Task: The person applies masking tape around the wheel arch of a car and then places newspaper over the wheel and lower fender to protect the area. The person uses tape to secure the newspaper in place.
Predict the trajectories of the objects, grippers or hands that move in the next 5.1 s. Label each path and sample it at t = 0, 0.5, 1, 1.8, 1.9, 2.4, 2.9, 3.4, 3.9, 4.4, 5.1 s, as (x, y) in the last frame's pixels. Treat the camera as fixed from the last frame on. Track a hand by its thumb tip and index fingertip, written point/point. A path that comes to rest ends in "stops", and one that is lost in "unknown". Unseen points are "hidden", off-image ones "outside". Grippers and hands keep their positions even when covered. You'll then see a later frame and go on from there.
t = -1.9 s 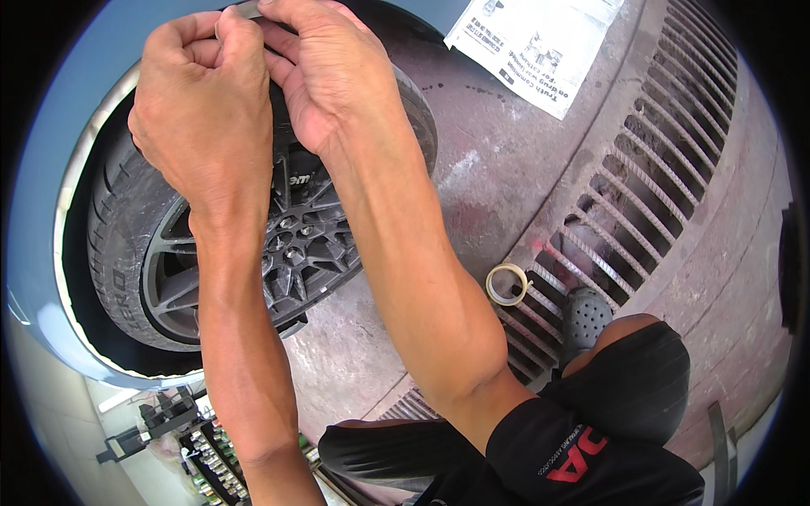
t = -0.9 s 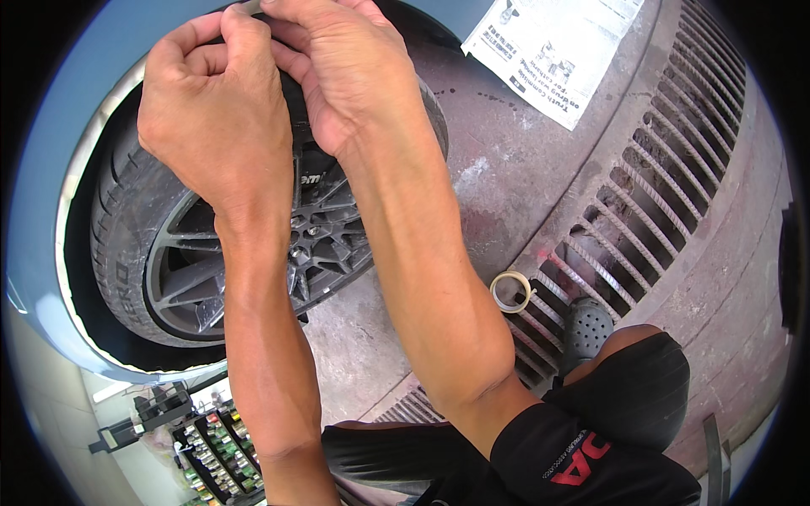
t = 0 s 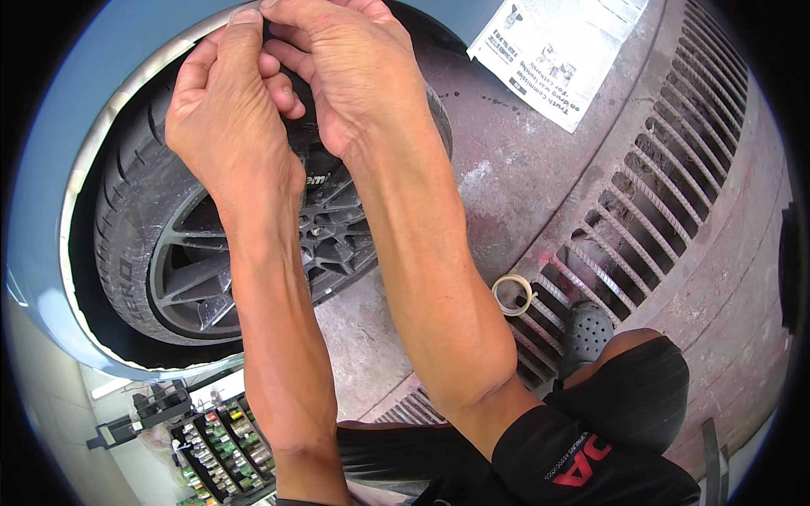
roll of masking tape: (511, 295) (511, 295) (511, 295) (511, 295) (511, 295) (511, 295) (511, 295) (513, 287) (514, 282) (515, 280) (395, 209)
strip of masking tape: (253, 8) (255, 7) (255, 8) (282, 6) (280, 6) (284, 6) (274, 9) hidden hidden hidden hidden
left hand: (253, 14)/(251, 31) (247, 13)/(252, 24) (247, 11)/(251, 22) (247, 7)/(245, 28) (244, 7)/(244, 26) (258, 6)/(249, 22) (243, 42)/(246, 49) (464, 294)/(459, 283) (510, 310)/(506, 293) (528, 298)/(522, 287) (434, 214)/(423, 184)
right hand: outside/(301, 3) outside/(297, 5) (266, 5)/(293, 9) outside/(311, 4) outside/(311, 3) outside/(314, 3) outside/(319, 0) outside (441, 18)/(430, 15) (536, 60)/(523, 58) (420, 184)/(419, 168)

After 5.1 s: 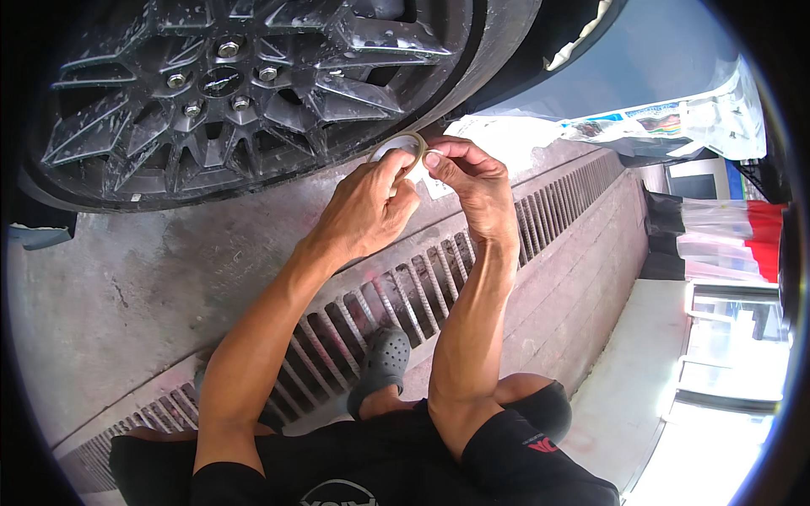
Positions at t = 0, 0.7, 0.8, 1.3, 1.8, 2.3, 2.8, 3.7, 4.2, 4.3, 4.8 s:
roll of masking tape: (399, 156) (363, 262) (330, 289) (322, 297) stops
strip of masking tape: hidden (472, 160) (462, 153) (436, 140) (453, 138) hidden hidden hidden hidden hidden hidden
left hand: (406, 182)/(410, 157) (378, 286)/(391, 275) (351, 304)/(361, 290) (424, 136)/(412, 152) (454, 140)/(459, 147) (470, 109)/(470, 114) (458, 107)/(459, 103) (463, 108)/(465, 106) (479, 120)/(476, 115) (479, 114)/(474, 118) (471, 117)/(468, 126)
right hand: (429, 157)/(431, 148) (484, 156)/(484, 161) (475, 150)/(481, 155) (448, 137)/(451, 137) (465, 131)/(463, 129) (480, 107)/(480, 111) (478, 104)/(485, 110) (494, 116)/(489, 104) (511, 142)/(483, 108) (510, 140)/(479, 104) (510, 136)/(477, 104)

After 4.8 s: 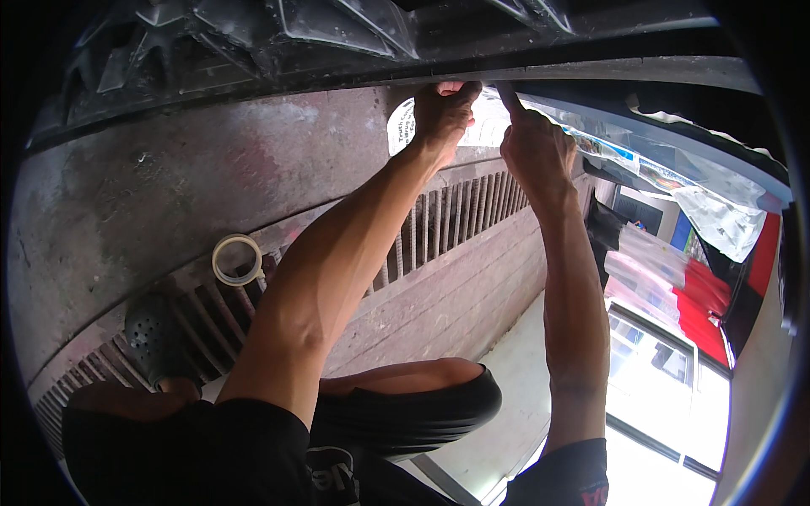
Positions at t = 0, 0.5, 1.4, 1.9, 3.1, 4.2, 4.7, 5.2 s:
roll of masking tape: (237, 259) (237, 259) (237, 259) (237, 259) (348, 228) (279, 253) stops
strip of masking tape: hidden hidden hidden hidden (414, 207) (580, 142) (596, 120) (615, 98)
left hand: (485, 85)/(472, 91) (478, 77)/(469, 79) (489, 82)/(469, 85) (457, 102)/(434, 113) (367, 218)/(365, 206) (570, 146)/(568, 132) (590, 105)/(582, 106) (615, 90)/(605, 87)
right hand: (519, 127)/(499, 74) (515, 125)/(497, 68) (514, 131)/(512, 79) (459, 186)/(459, 160) (461, 202)/(459, 195) (579, 155)/(626, 136) (608, 154)/(628, 144) (603, 157)/(611, 129)

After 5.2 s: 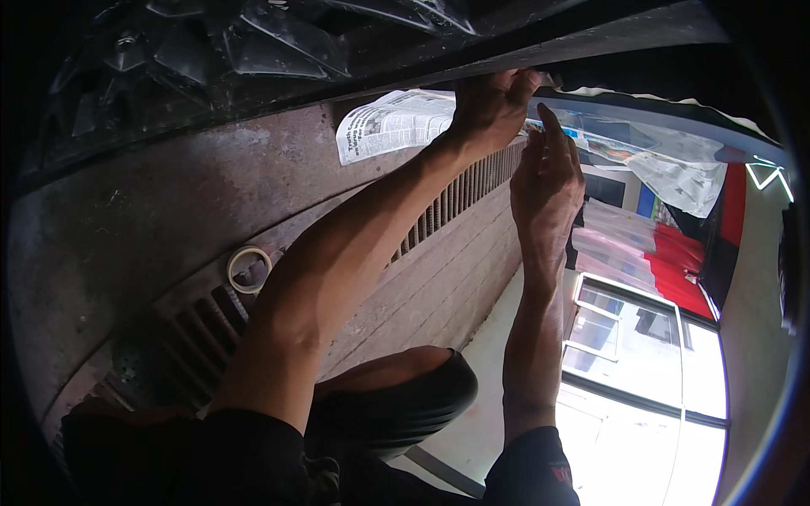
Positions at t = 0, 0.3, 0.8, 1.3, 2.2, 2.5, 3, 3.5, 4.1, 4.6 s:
strip of masking tape: (544, 80) (544, 78) (547, 77) (546, 76) hidden hidden hidden hidden (506, 70) (521, 80)
left hand: (543, 73)/(534, 71) (542, 74)/(535, 71) (542, 83)/(539, 77) (542, 79)/(543, 76) (533, 99)/(527, 106) (505, 85)/(498, 70) (476, 71)/(479, 60) (484, 78)/(483, 73) (485, 76)/(475, 65) (503, 76)/(491, 63)
right hand: (537, 136)/(542, 109) (535, 135)/(542, 99) (532, 135)/(542, 80) (531, 131)/(543, 68) (519, 148)/(542, 101) (503, 129)/(528, 81) (490, 120)/(521, 69) (503, 132)/(534, 84) (516, 136)/(533, 74) (527, 146)/(540, 81)

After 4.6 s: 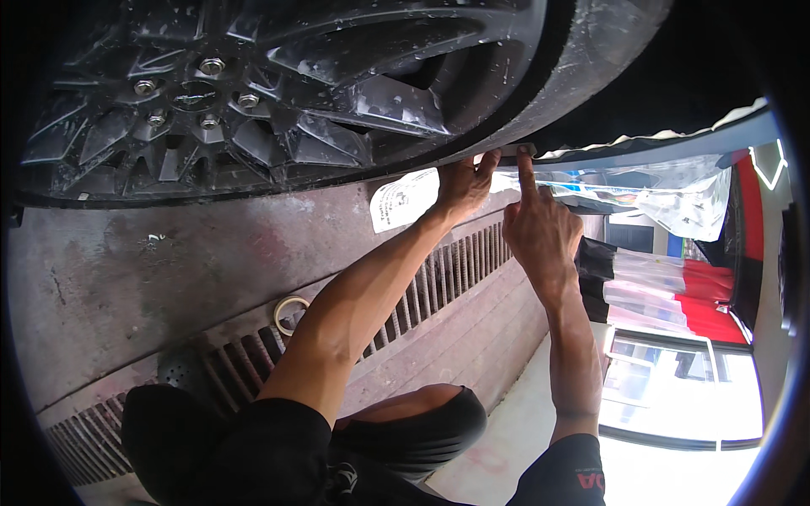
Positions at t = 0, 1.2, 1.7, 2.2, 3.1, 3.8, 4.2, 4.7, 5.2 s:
left hand: (499, 149)/(490, 138) (504, 153)/(496, 139) (482, 152)/(468, 143) (482, 154)/(473, 152) (487, 155)/(480, 155) (467, 170)/(447, 147) (468, 191)/(472, 149) (508, 162)/(512, 143) (525, 149)/(530, 142)
right hand: (521, 208)/(526, 150) (507, 203)/(518, 150) (510, 203)/(514, 149) (510, 202)/(513, 149) (502, 198)/(501, 146) (498, 196)/(513, 148) (504, 196)/(530, 147) (507, 223)/(523, 191) (448, 286)/(460, 273)

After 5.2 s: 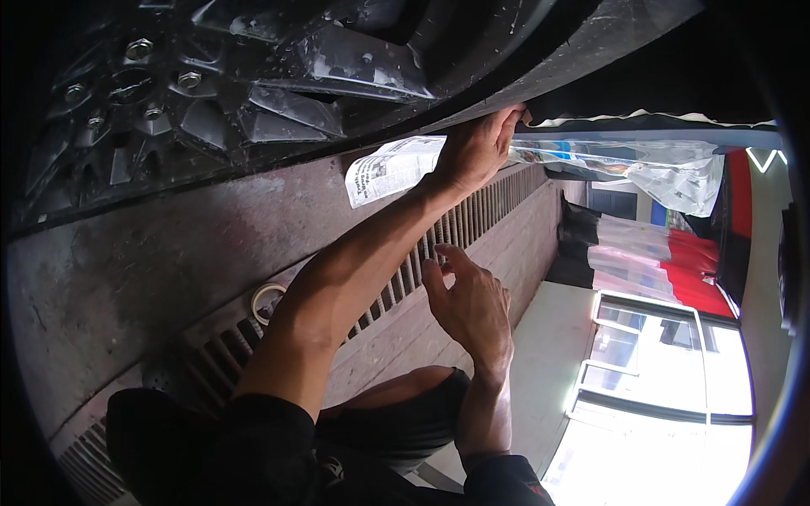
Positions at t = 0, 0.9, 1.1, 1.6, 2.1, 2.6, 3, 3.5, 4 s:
strip of masking tape: (519, 115) (523, 118) (524, 117) (520, 118) (520, 121) (515, 117) (498, 121) (498, 121) hidden
left hand: (517, 115)/(523, 108) (515, 117)/(516, 111) (517, 117)/(519, 106) (520, 121)/(517, 103) (501, 135)/(523, 120) (497, 139)/(517, 120) (461, 143)/(479, 117) (376, 216)/(384, 205) (271, 322)/(271, 314)
right hand: (434, 267)/(445, 251) (421, 285)/(438, 266) (420, 286)/(438, 265) (413, 286)/(429, 264) (406, 290)/(418, 278) (396, 290)/(409, 275) (391, 286)/(407, 262) (444, 271)/(442, 254) (315, 315)/(315, 290)

